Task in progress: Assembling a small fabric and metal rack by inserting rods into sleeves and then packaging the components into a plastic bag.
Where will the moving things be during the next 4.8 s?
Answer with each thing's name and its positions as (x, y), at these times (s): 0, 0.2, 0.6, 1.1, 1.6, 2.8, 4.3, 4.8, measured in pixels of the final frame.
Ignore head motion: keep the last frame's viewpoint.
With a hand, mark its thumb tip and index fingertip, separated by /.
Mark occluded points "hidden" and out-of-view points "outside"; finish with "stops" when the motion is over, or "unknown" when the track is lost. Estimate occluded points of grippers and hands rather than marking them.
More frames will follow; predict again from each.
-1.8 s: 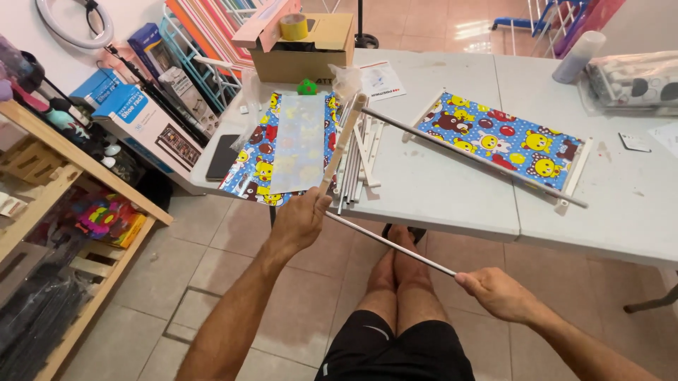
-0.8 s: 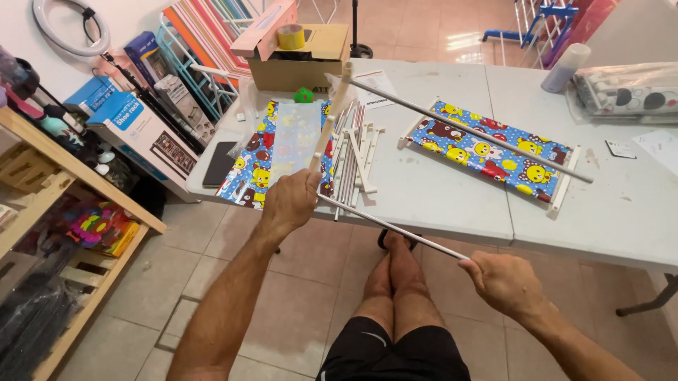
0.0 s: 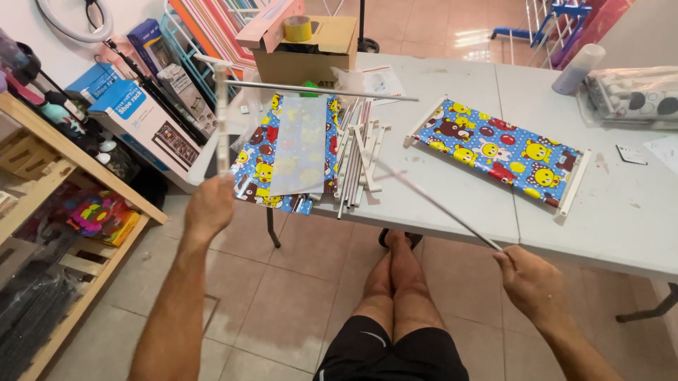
silver metal rod: (456, 219) (435, 211) (363, 169) hidden hidden hidden hidden hidden
silver metal rod: (321, 90) (293, 90) (301, 149) (404, 232) (390, 268) (364, 272) (362, 156) hidden
white plastic side bracket: (222, 127) (177, 158) (198, 229) (265, 216) (250, 284) (231, 259) (352, 347) (330, 203)
left hand: (230, 181)/(238, 205) (193, 212)/(207, 237) (217, 268)/(227, 291) (263, 254)/(259, 267) (274, 246)/(280, 224) (253, 235)/(249, 211) (357, 372)/(356, 369) (333, 213)/(328, 186)
right hand: (497, 252)/(505, 260) (449, 254)/(440, 255) (364, 184)/(358, 185) (503, 267)/(472, 279) (462, 296)/(478, 310) (427, 298)/(455, 315) (358, 183)/(354, 186) (395, 276)/(390, 270)

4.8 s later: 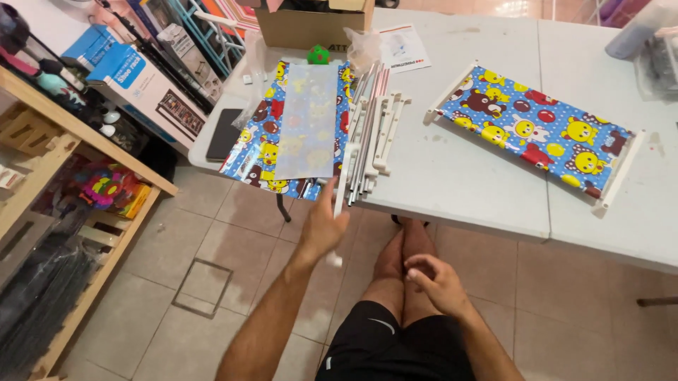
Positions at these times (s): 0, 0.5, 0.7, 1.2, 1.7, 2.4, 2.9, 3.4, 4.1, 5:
white plastic side bracket: (341, 196) (363, 114) (363, 114) hidden hidden hidden hidden hidden hidden hidden
blue cartoon-print fabric shelf: (533, 129) (533, 129) (526, 127) (628, 144) (425, 307) (334, 311) (330, 306) (361, 318) (304, 319) (311, 313)
white plastic side bracket: (620, 171) (620, 171) (620, 166) outside (470, 303) (468, 351) (472, 365) (427, 315) (445, 357) outside
white plastic side bracket: (451, 91) (451, 91) (451, 91) (479, 122) (289, 269) (276, 269) (276, 261) (273, 295) (268, 307) (255, 280)
left hand: (344, 207)/(339, 176) (364, 246)/(367, 230) (354, 323)/(362, 310) (401, 294)/(413, 284) (422, 287)/(423, 266) (448, 351)/(443, 344) (453, 378)/(453, 361) (423, 257)/(400, 274) (437, 380)/(434, 340) (443, 354)/(419, 347)
right hand: (409, 272)/(405, 264) (598, 214)/(609, 213) (590, 187)/(629, 192) outside (520, 332)/(519, 329) (443, 350)/(461, 346) (432, 369)/(471, 358) outside/(424, 374) (442, 367)/(447, 330) outside

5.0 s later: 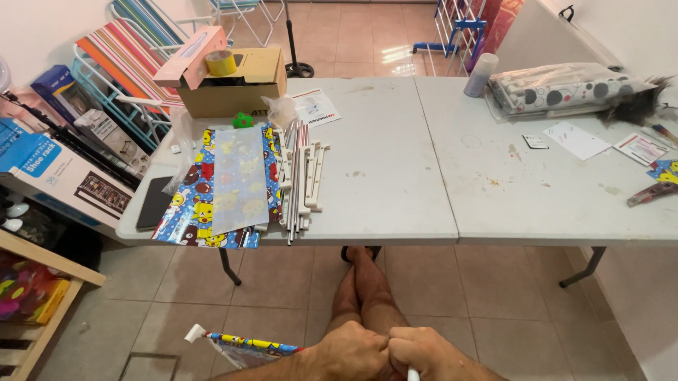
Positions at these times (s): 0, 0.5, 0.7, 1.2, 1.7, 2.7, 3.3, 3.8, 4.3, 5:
blue cartoon-print fabric shelf: (257, 352) (265, 356) (312, 347) (368, 360) (249, 357) (308, 360) outside (273, 334) (232, 360) (295, 370)
white plastic side bracket: (413, 374) (396, 343) (360, 317) (388, 340) (399, 349) (347, 331) (377, 351) (377, 366) (411, 337) (312, 176)
white plastic side bracket: (196, 334) (180, 347) (199, 347) outside (190, 346) (203, 348) (211, 334) (218, 323) (125, 371) outside
left hand: (393, 361)/(371, 362) (386, 342)/(367, 341) (347, 273)/(332, 300) (367, 379)/(363, 352) (387, 359)/(381, 351) (356, 275)/(346, 292) (366, 336)/(369, 337) (373, 346)/(356, 350) (318, 331)/(297, 336) (257, 369)/(253, 380)
right hand: outside/(412, 371) (387, 370)/(385, 314) outside/(367, 373) (376, 355)/(400, 352) (381, 362)/(397, 349) outside/(359, 369) outside/(367, 376) (371, 379)/(376, 362) (412, 285)/(421, 287) (326, 187)/(325, 184)

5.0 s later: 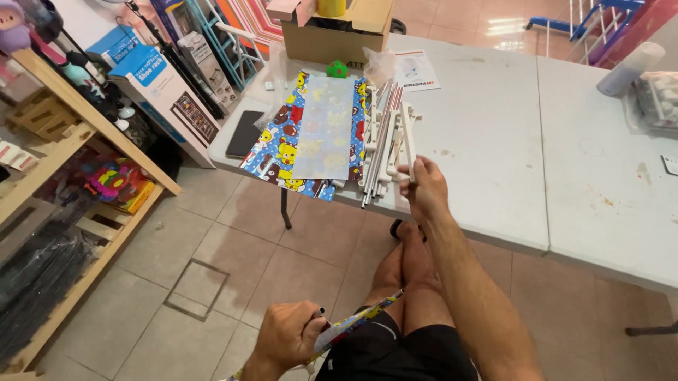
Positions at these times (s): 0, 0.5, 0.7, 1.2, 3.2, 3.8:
blue cartoon-print fabric shelf: (344, 326) (374, 304) (399, 294) (439, 278) (315, 134) (315, 134)
white plastic side bracket: (239, 321) (256, 348) (284, 285) (339, 302) (103, 314) (338, 259)
silver metal rod: hidden hidden hidden hidden (316, 281) (509, 311)
silver metal rod: hidden hidden hidden hidden (210, 239) (473, 173)
left hand: (322, 318)/(313, 324) (378, 297)/(370, 295) (398, 308)/(396, 292) (318, 278)/(313, 274) (160, 308)/(169, 314) (331, 238)/(352, 250)
right hand: (418, 161)/(415, 157) (383, 315)/(394, 310) (441, 293)/(434, 294) (551, 258)/(541, 256) (367, 181)/(356, 185) (534, 304)/(512, 304)

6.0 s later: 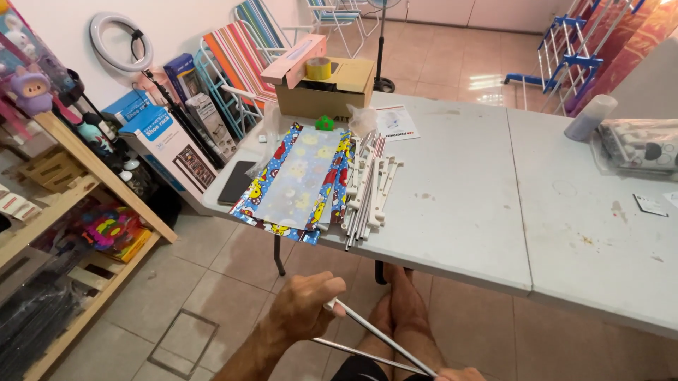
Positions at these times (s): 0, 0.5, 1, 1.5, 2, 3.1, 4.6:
white plastic side bracket: (323, 312) (324, 316) (339, 357) (298, 370) outside (343, 301) (247, 302)
silver metal rod: hidden (406, 340) outside (438, 351) (523, 304) hidden hidden
silver metal rod: (371, 357) (364, 372) (396, 372) outside outside outside (400, 243)
left hand: (342, 311)/(337, 296) (342, 314)/(336, 299) (360, 340)/(340, 338) (340, 317)/(335, 312) (292, 306)/(295, 303) (337, 340)/(329, 344) (261, 345)/(265, 367)

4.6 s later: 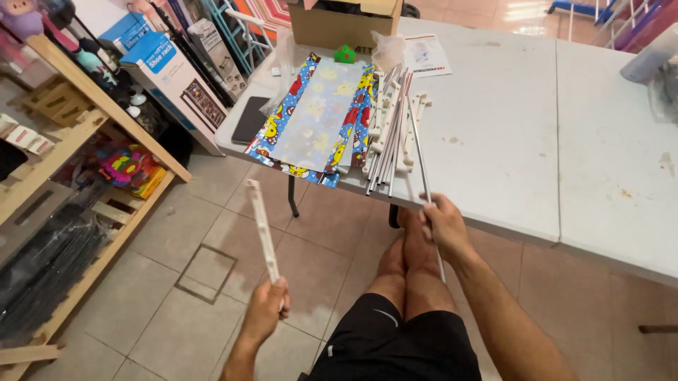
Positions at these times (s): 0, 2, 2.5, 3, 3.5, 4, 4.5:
white plastic side bracket: (265, 238) (328, 127) stops
clear plastic bag: (283, 66) (283, 66) (283, 66) (283, 66) (283, 66) (280, 83) (267, 23)
right hand: (426, 206)/(418, 197) (471, 345)/(464, 340) (448, 290)/(438, 288) (480, 191)/(474, 201) (504, 96)/(503, 105) unknown

